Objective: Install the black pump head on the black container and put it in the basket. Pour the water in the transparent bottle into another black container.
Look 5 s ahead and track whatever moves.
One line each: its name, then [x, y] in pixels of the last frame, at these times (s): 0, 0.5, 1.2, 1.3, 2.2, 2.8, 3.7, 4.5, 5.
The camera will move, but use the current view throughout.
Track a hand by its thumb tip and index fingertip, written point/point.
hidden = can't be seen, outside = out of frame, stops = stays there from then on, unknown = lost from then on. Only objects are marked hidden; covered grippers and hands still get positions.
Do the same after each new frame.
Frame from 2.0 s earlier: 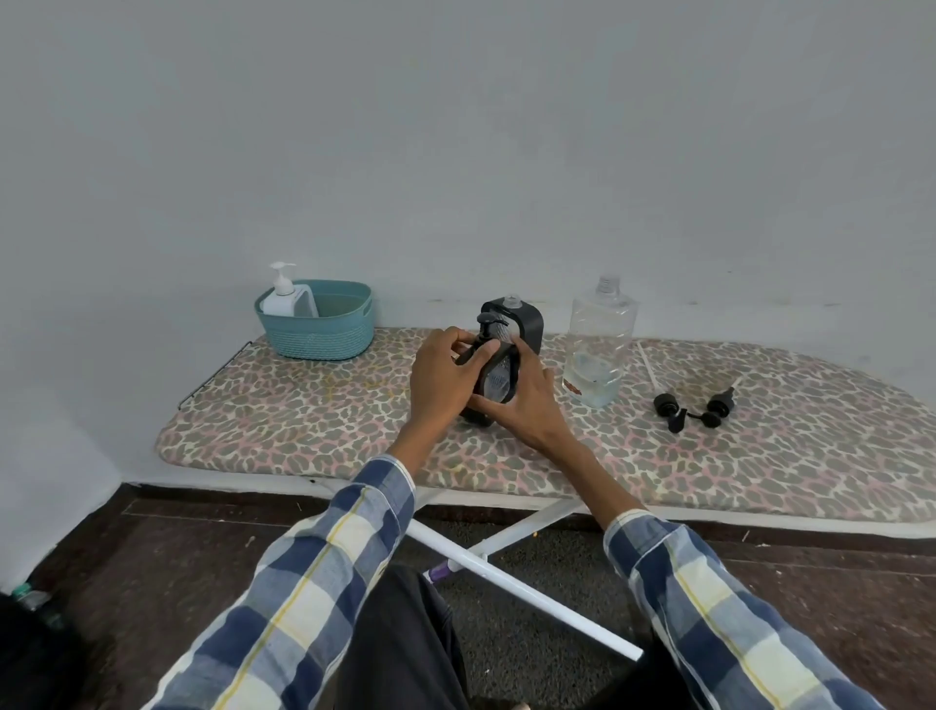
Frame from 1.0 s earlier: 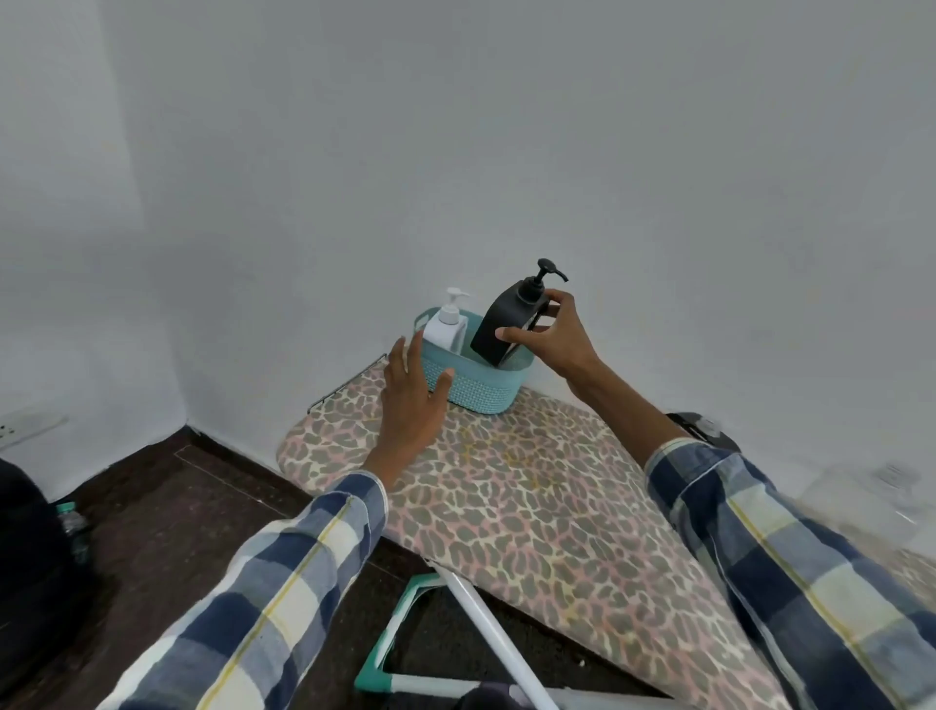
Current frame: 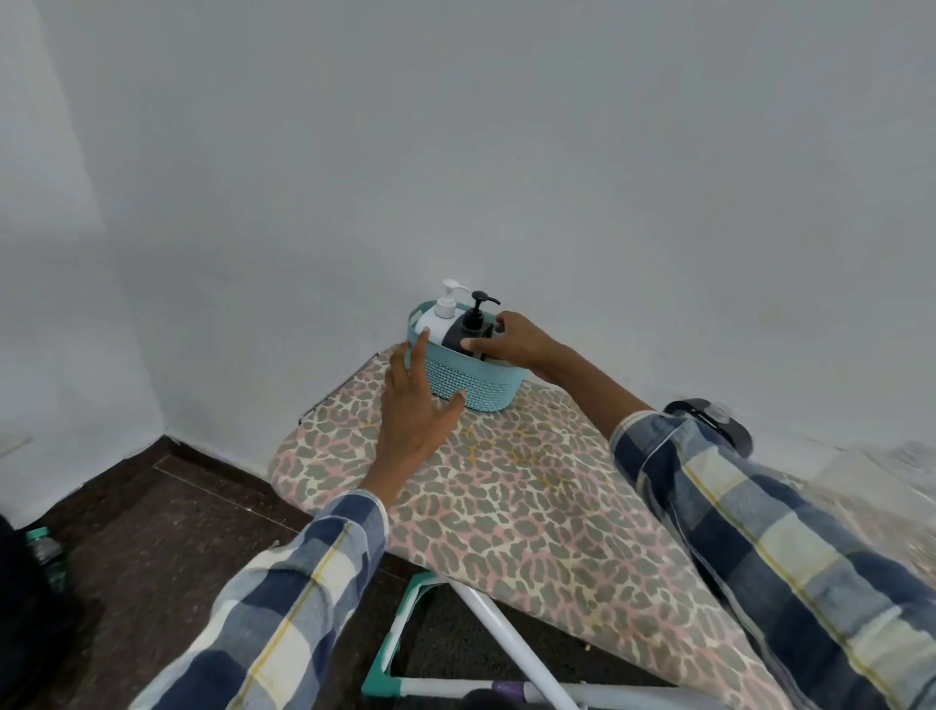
black square container with clear window: [712, 430] [712, 430] [712, 430] [712, 430] [710, 447] [701, 439] [687, 479] stops
transparent bottle: [870, 498] [870, 498] [870, 498] [870, 498] [857, 507] [860, 514] [832, 514] [792, 505] [790, 503]
left hand: [462, 392]/[424, 328] [551, 444]/[526, 390] [842, 588]/[834, 516] [874, 600]/[854, 520] [755, 494]/[687, 423] [747, 481]/[679, 440] [678, 479]/[675, 444] [665, 473]/[674, 429] [668, 474]/[675, 431]
right hand: [462, 346]/[484, 350] [589, 418]/[601, 381] outside outside [823, 548]/[877, 536] [819, 546]/[877, 550] [803, 559]/[865, 530] [823, 583]/[855, 522] [831, 591]/[850, 521]

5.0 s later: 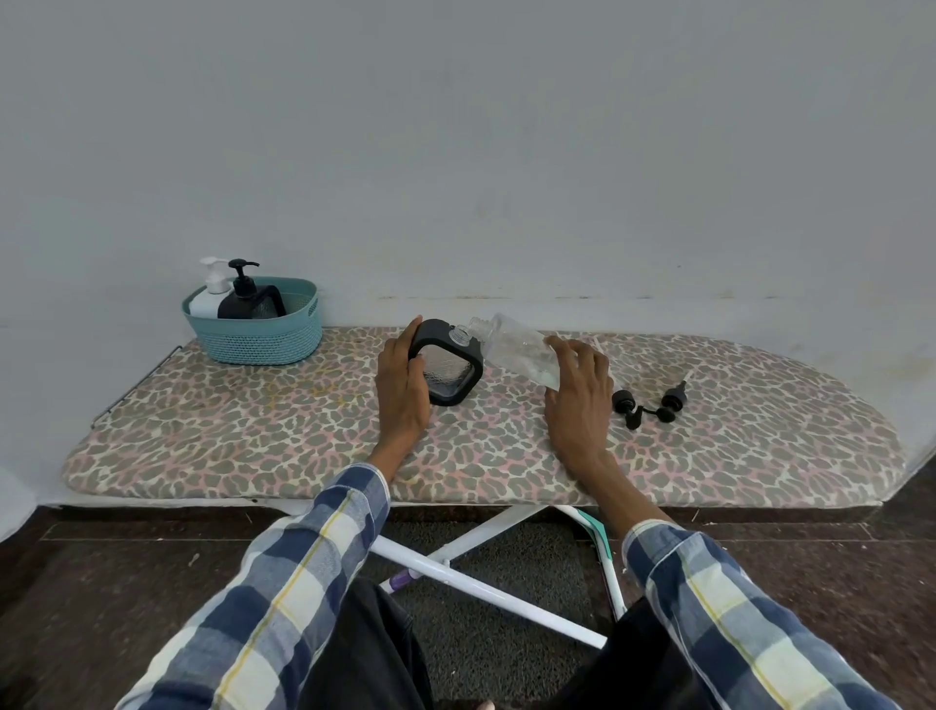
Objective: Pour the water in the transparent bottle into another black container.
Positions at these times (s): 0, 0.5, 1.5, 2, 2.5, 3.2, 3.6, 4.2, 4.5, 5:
transparent bottle: [518, 348] [524, 347] [529, 338] stops
right hand: [557, 400]/[551, 345] [574, 394]/[556, 342] [586, 377]/[560, 327] [590, 373]/[561, 323] [596, 370]/[561, 319] [599, 366]/[562, 314] [598, 365]/[563, 314] [602, 361]/[562, 311] stops

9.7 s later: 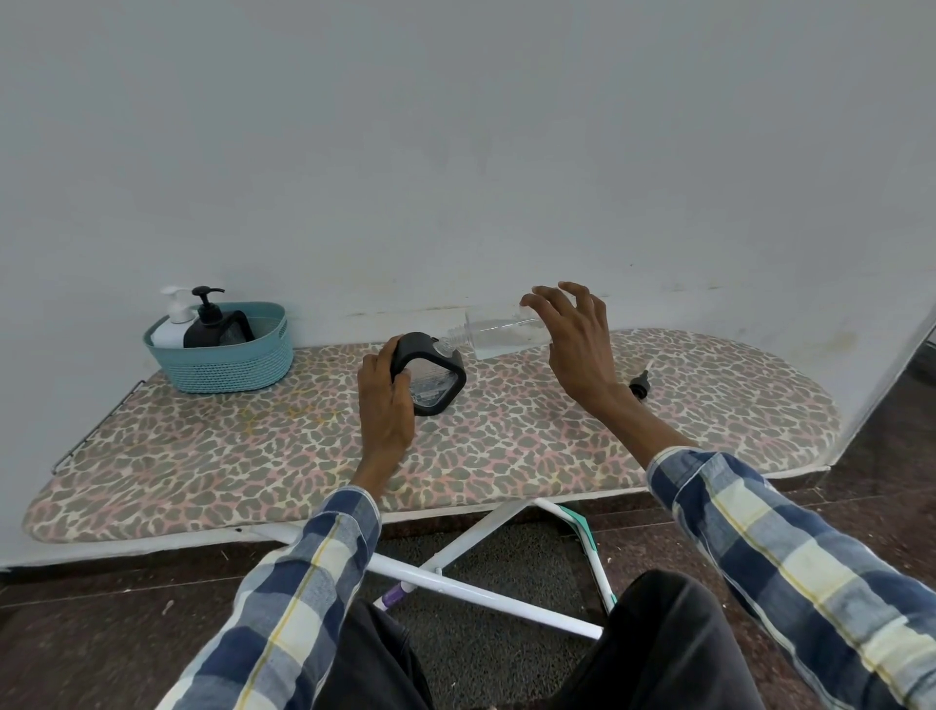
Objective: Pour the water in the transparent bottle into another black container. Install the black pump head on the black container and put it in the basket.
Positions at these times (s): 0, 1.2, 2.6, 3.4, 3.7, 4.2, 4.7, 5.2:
black square container with clear window: [430, 375] [426, 374] [475, 383] stops
transparent bottle: [503, 332] [503, 334] [528, 324] stops
black pump head with short tube: [641, 385] [641, 385] [641, 385] [630, 377] [622, 341] [612, 328] [553, 323] [506, 324]
left hand: [402, 371]/[395, 343] [400, 371]/[395, 345] [458, 382]/[438, 375] [460, 381]/[439, 383] [457, 382]/[440, 384] [448, 383]/[439, 383] [450, 383]/[439, 380] [453, 383]/[444, 377]
right hand: [580, 349]/[532, 307] [565, 366]/[531, 319] [574, 367]/[571, 343] [636, 390]/[639, 372] [622, 347]/[632, 339] [622, 325]/[627, 316] [567, 317]/[563, 315] [510, 319]/[513, 308]

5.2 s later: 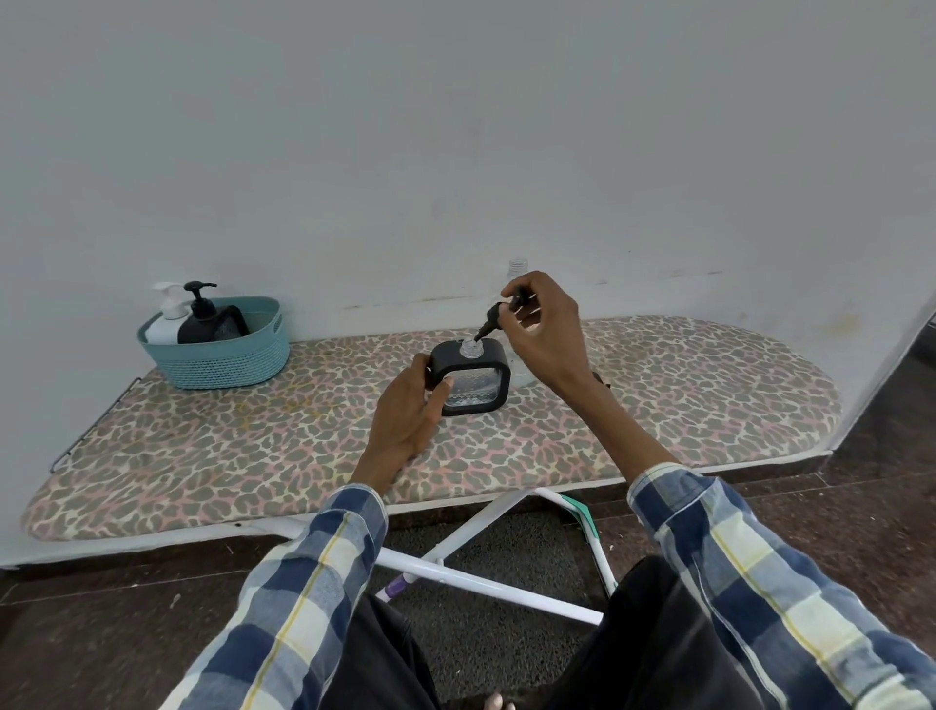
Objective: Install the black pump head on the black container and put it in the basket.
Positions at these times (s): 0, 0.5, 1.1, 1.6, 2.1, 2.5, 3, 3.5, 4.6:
black pump head with short tube: [500, 313] [464, 331] [466, 330] stops
left hand: [449, 374]/[440, 368] [445, 375]/[433, 377] [446, 375]/[435, 376] [446, 376]/[434, 376] [445, 378]/[434, 376] [445, 377]/[433, 377] [446, 377]/[435, 375] [448, 375]/[434, 372] [461, 381]/[420, 382]
right hand: [505, 308]/[508, 297] [468, 335]/[466, 331] [465, 347]/[466, 328] [465, 347]/[474, 333] [459, 354]/[479, 339] [455, 352]/[480, 336] [460, 347]/[470, 330] [463, 346]/[467, 333] [447, 343]/[475, 340]

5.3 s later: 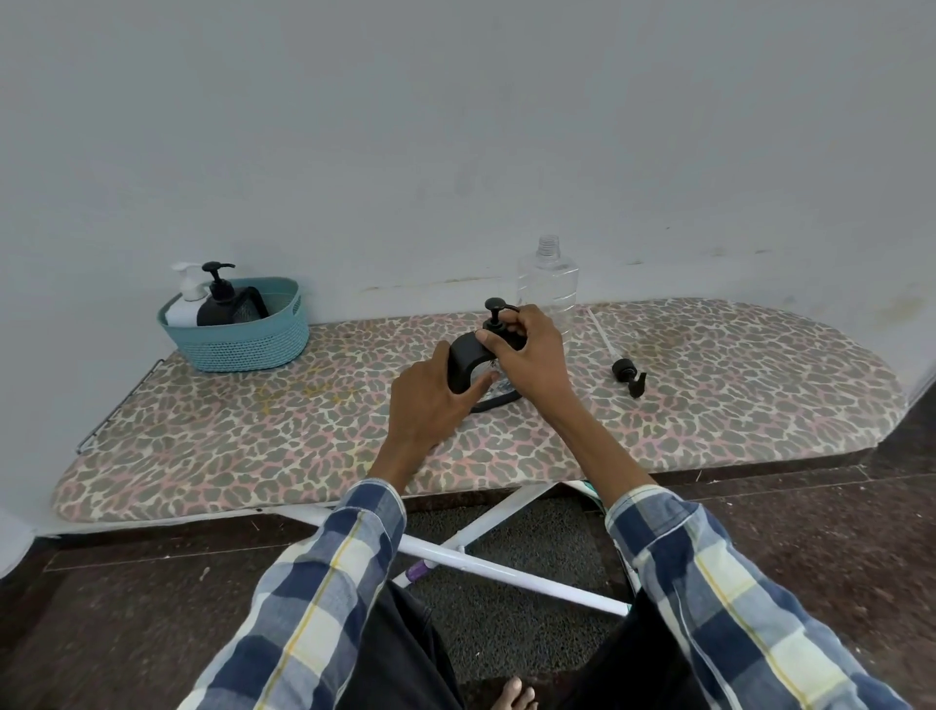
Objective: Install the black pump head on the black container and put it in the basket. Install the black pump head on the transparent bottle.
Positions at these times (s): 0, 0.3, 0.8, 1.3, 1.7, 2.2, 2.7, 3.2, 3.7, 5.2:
black square container with clear window: [481, 369] [480, 369] [478, 368] [421, 335] [298, 280] [260, 284] [263, 302] stops
black pump head with short tube: [496, 316] [496, 316] [495, 315] [424, 289] [301, 225] [258, 237] [258, 276] stops
left hand: [493, 366]/[449, 362] [490, 366]/[449, 362] [489, 365]/[449, 361] [426, 354]/[383, 358] [302, 312]/[251, 308] [272, 348]/[219, 321] [282, 364]/[231, 327] [283, 370]/[232, 324] [284, 372]/[235, 324] [589, 292]/[530, 250]
right hand: [482, 334]/[501, 323] [481, 332]/[500, 321] [481, 333]/[512, 318] [389, 348]/[446, 307] [271, 290]/[317, 242] [232, 292]/[273, 253] [241, 313]/[265, 309] [256, 315]/[275, 297] [260, 316]/[275, 306] [604, 370]/[639, 343]

